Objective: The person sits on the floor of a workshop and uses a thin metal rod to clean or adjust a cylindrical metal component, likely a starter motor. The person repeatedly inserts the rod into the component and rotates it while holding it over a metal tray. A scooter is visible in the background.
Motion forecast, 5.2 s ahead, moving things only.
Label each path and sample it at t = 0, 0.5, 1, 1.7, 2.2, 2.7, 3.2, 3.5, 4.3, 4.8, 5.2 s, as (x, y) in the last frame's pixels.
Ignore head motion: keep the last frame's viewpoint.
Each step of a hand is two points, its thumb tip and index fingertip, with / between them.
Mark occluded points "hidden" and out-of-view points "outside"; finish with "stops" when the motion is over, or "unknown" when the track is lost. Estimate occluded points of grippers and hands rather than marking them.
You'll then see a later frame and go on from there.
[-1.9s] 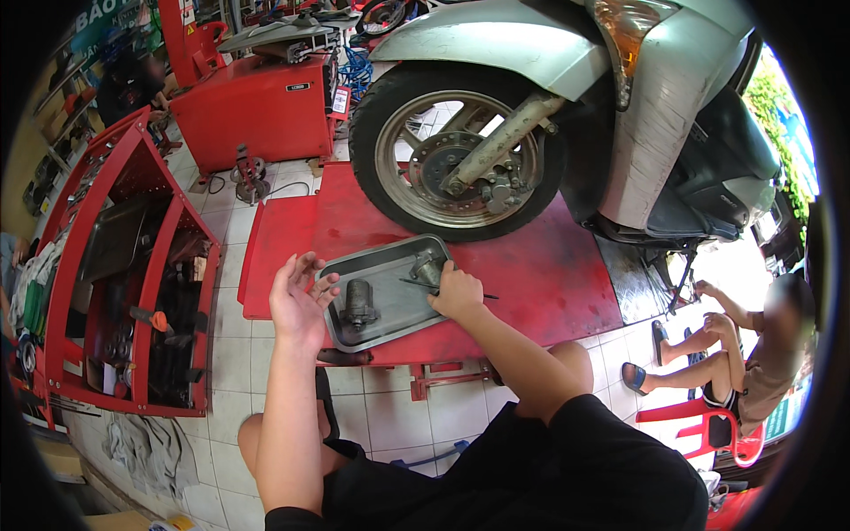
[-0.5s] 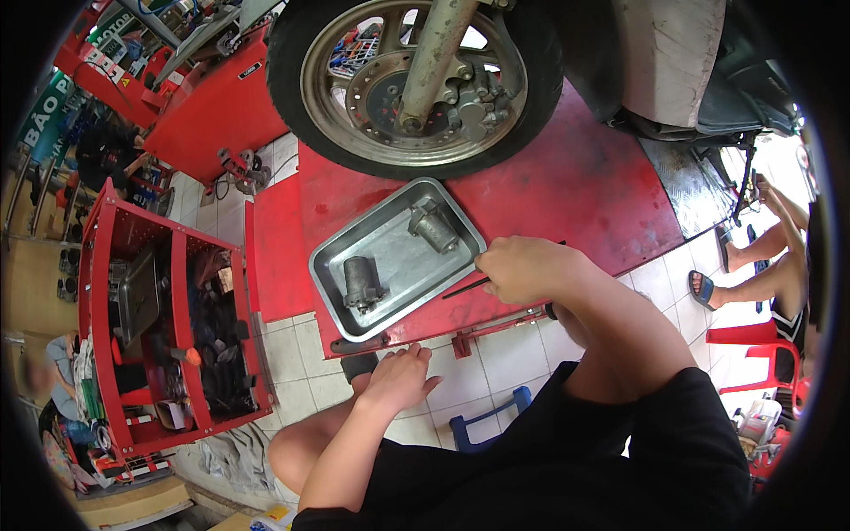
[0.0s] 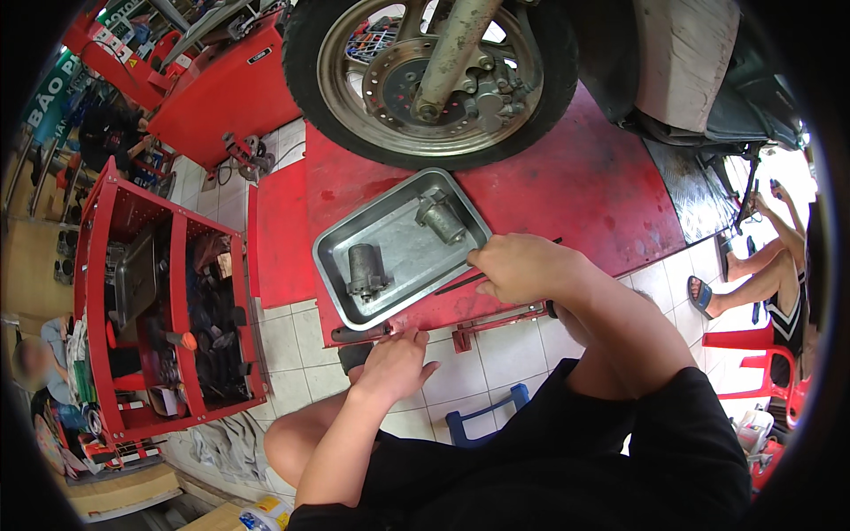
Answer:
thin dark metal rod (screwdriver shaft): (483, 275) (484, 275) (470, 264) (411, 345) (406, 339) (401, 335) (413, 331) stops
left hand: (435, 365)/(420, 340) (434, 368)/(417, 344) (435, 369)/(418, 345) (387, 358)/(378, 339) (384, 359)/(369, 338) (389, 357)/(369, 334) (391, 355)/(371, 332) (393, 353)/(372, 329) (394, 349)/(373, 323) stops
right hand: (488, 290)/(493, 271) (486, 295)/(487, 268) (497, 264)/(490, 260) (408, 353)/(411, 354) (399, 348)/(406, 348) (390, 337)/(399, 340) (402, 338)/(409, 341) (410, 341)/(412, 342) (412, 341)/(415, 342) (410, 337)/(412, 336) (409, 336)/(413, 335)

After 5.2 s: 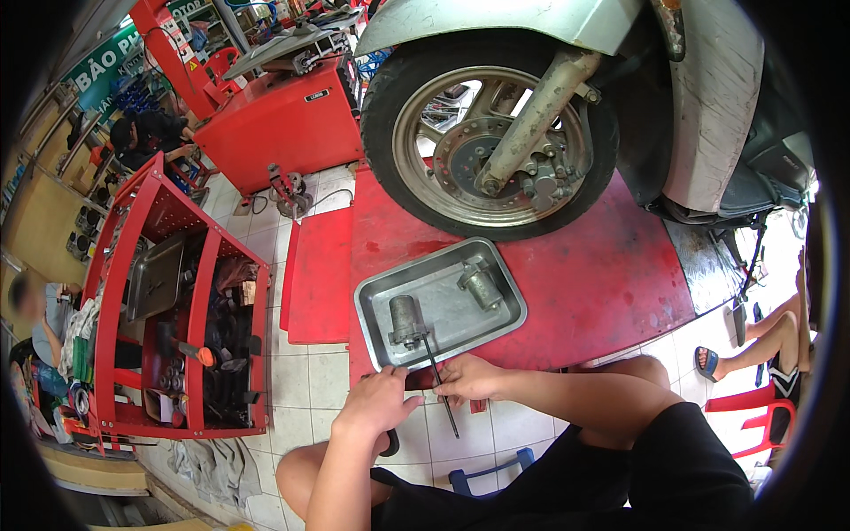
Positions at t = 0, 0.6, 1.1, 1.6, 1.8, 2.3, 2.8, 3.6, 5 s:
thin dark metal rod (screwdriver shaft): (441, 385) (444, 388) (495, 308) (486, 304) (490, 296) (465, 285) (446, 328) (447, 324) (440, 343)
dark gray cylindrical starter motor: (406, 321) (406, 321) (406, 321) (398, 317) (403, 323) (355, 317) (362, 345) (363, 349) (398, 344)
left hand: (420, 400)/(402, 373) (418, 391)/(399, 366) (410, 324)/(374, 318) (409, 314)/(374, 315) (410, 317)/(383, 316) (300, 295)/(362, 290) (302, 330)/(374, 308) (305, 340)/(373, 314) (377, 369)/(386, 314)
right hand: (434, 390)/(436, 390) (442, 399)/(445, 399) (520, 327)/(515, 323) (518, 328)/(511, 326) (522, 319)/(514, 314) (476, 299)/(467, 305) (446, 340)/(451, 343) (455, 332)/(450, 344) (421, 372)/(427, 383)

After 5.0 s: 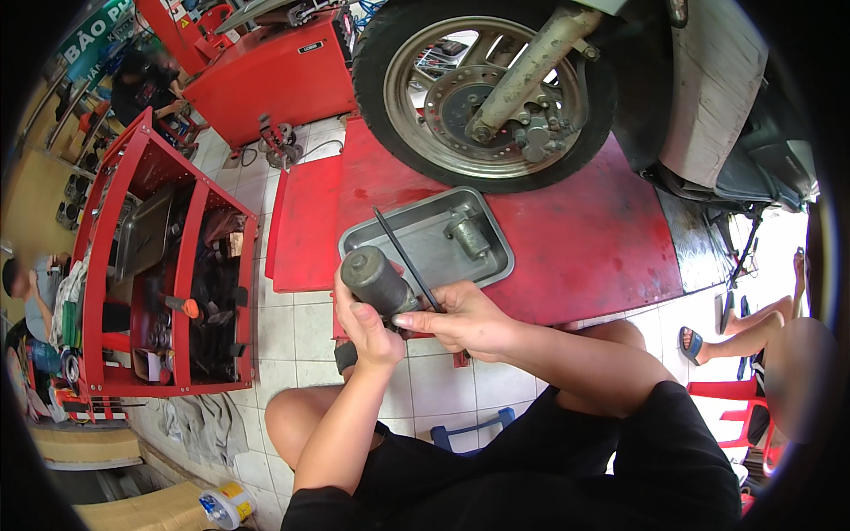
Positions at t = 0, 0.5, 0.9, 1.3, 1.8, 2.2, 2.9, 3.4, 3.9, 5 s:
thin dark metal rod (screwdriver shaft): (424, 287) (447, 246) (447, 283) (443, 260) (410, 302) (413, 314) (415, 312) (412, 314) (422, 298) (442, 337)
dark gray cylindrical starter motor: (380, 283) (402, 271) (431, 322) (347, 282) (341, 286) (344, 292) (348, 289) (353, 287) (358, 287) (383, 299)
left hand: (358, 310)/(370, 256) (307, 297)/(359, 230) (388, 263)/(464, 286) (288, 264)/(341, 246) (279, 260)/(329, 236) (294, 260)/(341, 245) (298, 258)/(343, 246) (307, 256)/(346, 244) (316, 253)/(342, 244) (360, 252)/(382, 264)
right hand: (403, 316)/(410, 329) (436, 297)/(437, 297) (469, 307)/(470, 293) (456, 278)/(445, 288) (431, 312)/(426, 333) (433, 325)/(432, 343) (433, 321)/(430, 342) (435, 316)/(427, 346) (439, 317)/(441, 319) (444, 375)/(429, 354)

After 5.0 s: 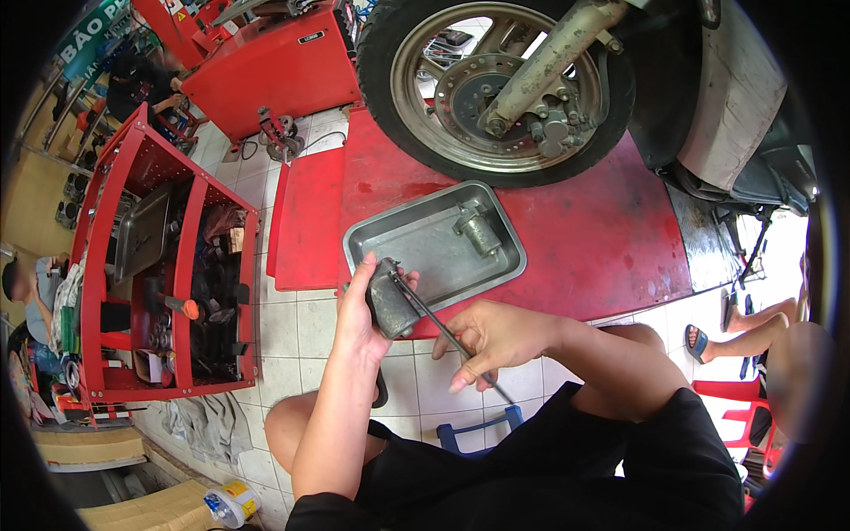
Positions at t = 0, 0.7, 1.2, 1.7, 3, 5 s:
thin dark metal rod (screwdriver shaft): (453, 340) (449, 343) (441, 348) (439, 351) (446, 339) (437, 328)
left hand: (366, 251)/(389, 263) (368, 256)/(389, 267) (369, 256)/(389, 268) (368, 256)/(389, 268) (363, 254)/(383, 265) (363, 256)/(372, 266)
right hand: (456, 380)/(439, 358) (444, 375)/(433, 357) (440, 367)/(431, 360) (440, 360)/(430, 364) (441, 344)/(428, 344) (430, 346)/(423, 335)

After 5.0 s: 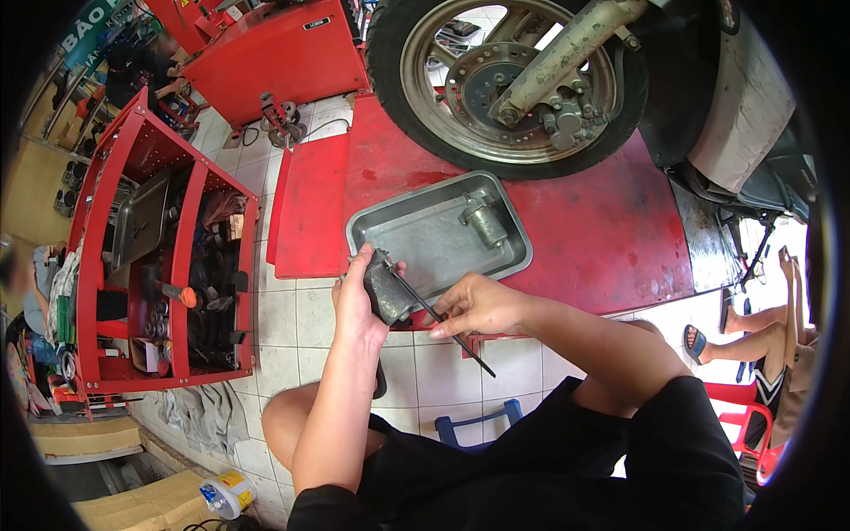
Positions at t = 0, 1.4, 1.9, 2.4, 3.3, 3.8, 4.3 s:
thin dark metal rod (screwdriver shaft): (441, 320) (455, 322) (454, 327) (450, 320) (461, 284) (456, 261) (444, 280)
dark gray cylindrical starter motor: (388, 288) (396, 290) (396, 290) (383, 288) (362, 282) stops
left hand: (367, 244)/(375, 255) (379, 244)/(389, 256) (380, 246)/(390, 257) (366, 242)/(373, 254) (333, 241)/(352, 251) stops
right hand: (434, 339)/(427, 327) (448, 339)/(443, 321) (443, 340)/(441, 318) (434, 326)/(449, 329) (448, 291)/(462, 298) (476, 278)/(474, 276) (469, 285)/(460, 282)

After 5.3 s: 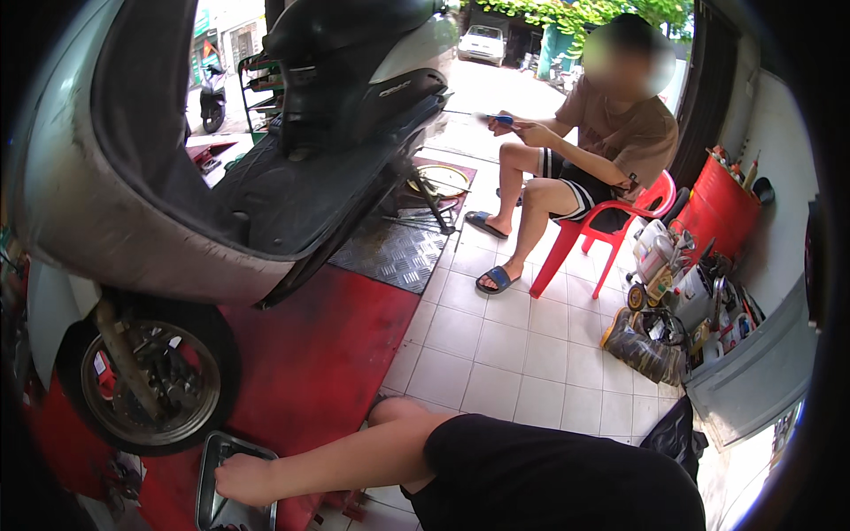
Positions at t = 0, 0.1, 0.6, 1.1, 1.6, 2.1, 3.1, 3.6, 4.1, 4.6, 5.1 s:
thin dark metal rod (screwdriver shaft): (220, 508) hidden hidden hidden hidden (216, 503) (238, 529) outside outside (267, 528) hidden
left hand: outside/(211, 523) (200, 522)/(209, 515) (223, 528)/(207, 511) outside outside outside/(192, 529) outside outside outside outside outside/(211, 530)
right hand: (248, 491)/(242, 492) (243, 484)/(238, 483) (236, 526)/(231, 517) outside outside/(220, 529) outside/(222, 527) (249, 528)/(260, 528) (255, 527)/(263, 526) outside outside/(280, 528) outside

